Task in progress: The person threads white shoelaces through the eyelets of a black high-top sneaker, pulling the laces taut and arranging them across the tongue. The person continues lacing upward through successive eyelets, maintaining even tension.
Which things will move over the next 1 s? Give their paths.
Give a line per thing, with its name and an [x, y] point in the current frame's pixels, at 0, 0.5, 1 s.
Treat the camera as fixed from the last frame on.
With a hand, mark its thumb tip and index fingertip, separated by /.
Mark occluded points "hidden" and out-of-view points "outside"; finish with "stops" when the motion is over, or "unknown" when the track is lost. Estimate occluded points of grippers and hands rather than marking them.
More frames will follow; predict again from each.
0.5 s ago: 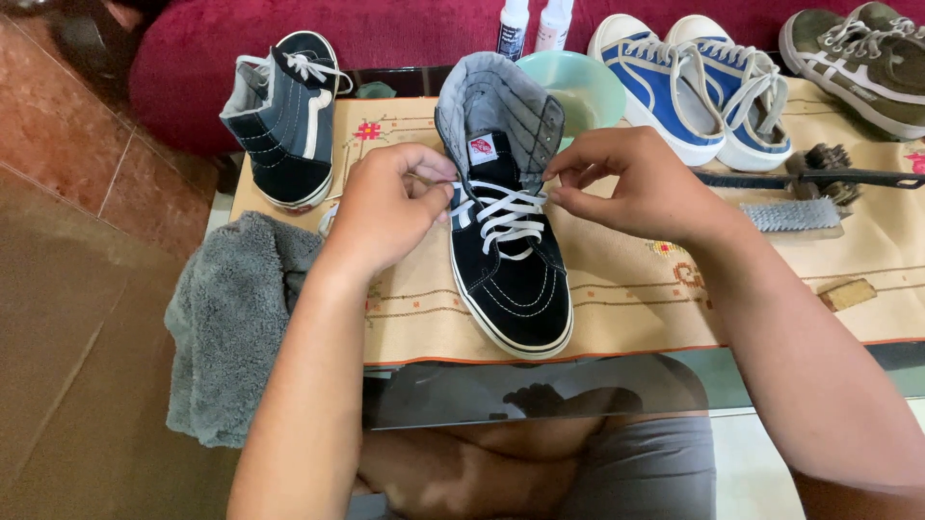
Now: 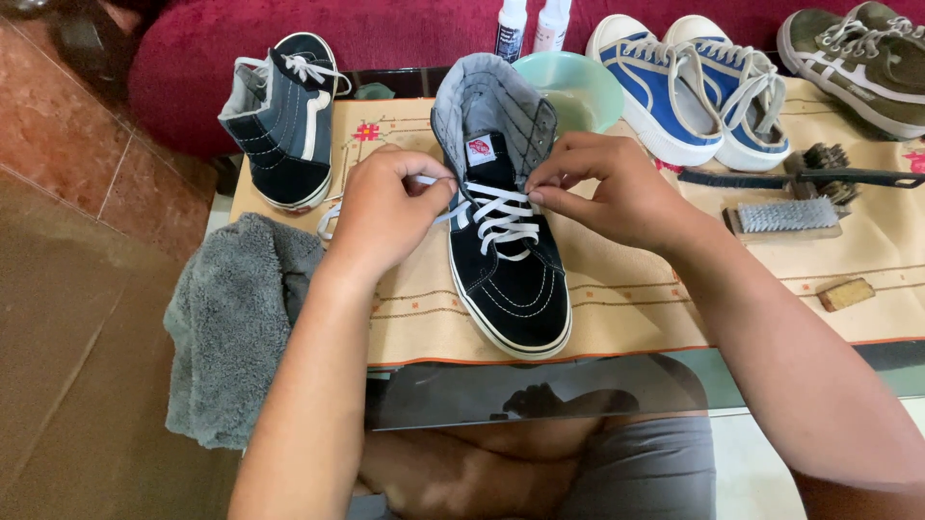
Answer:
left hand: [448, 186]/[453, 177] [459, 219]/[459, 203] [487, 214]/[455, 243]

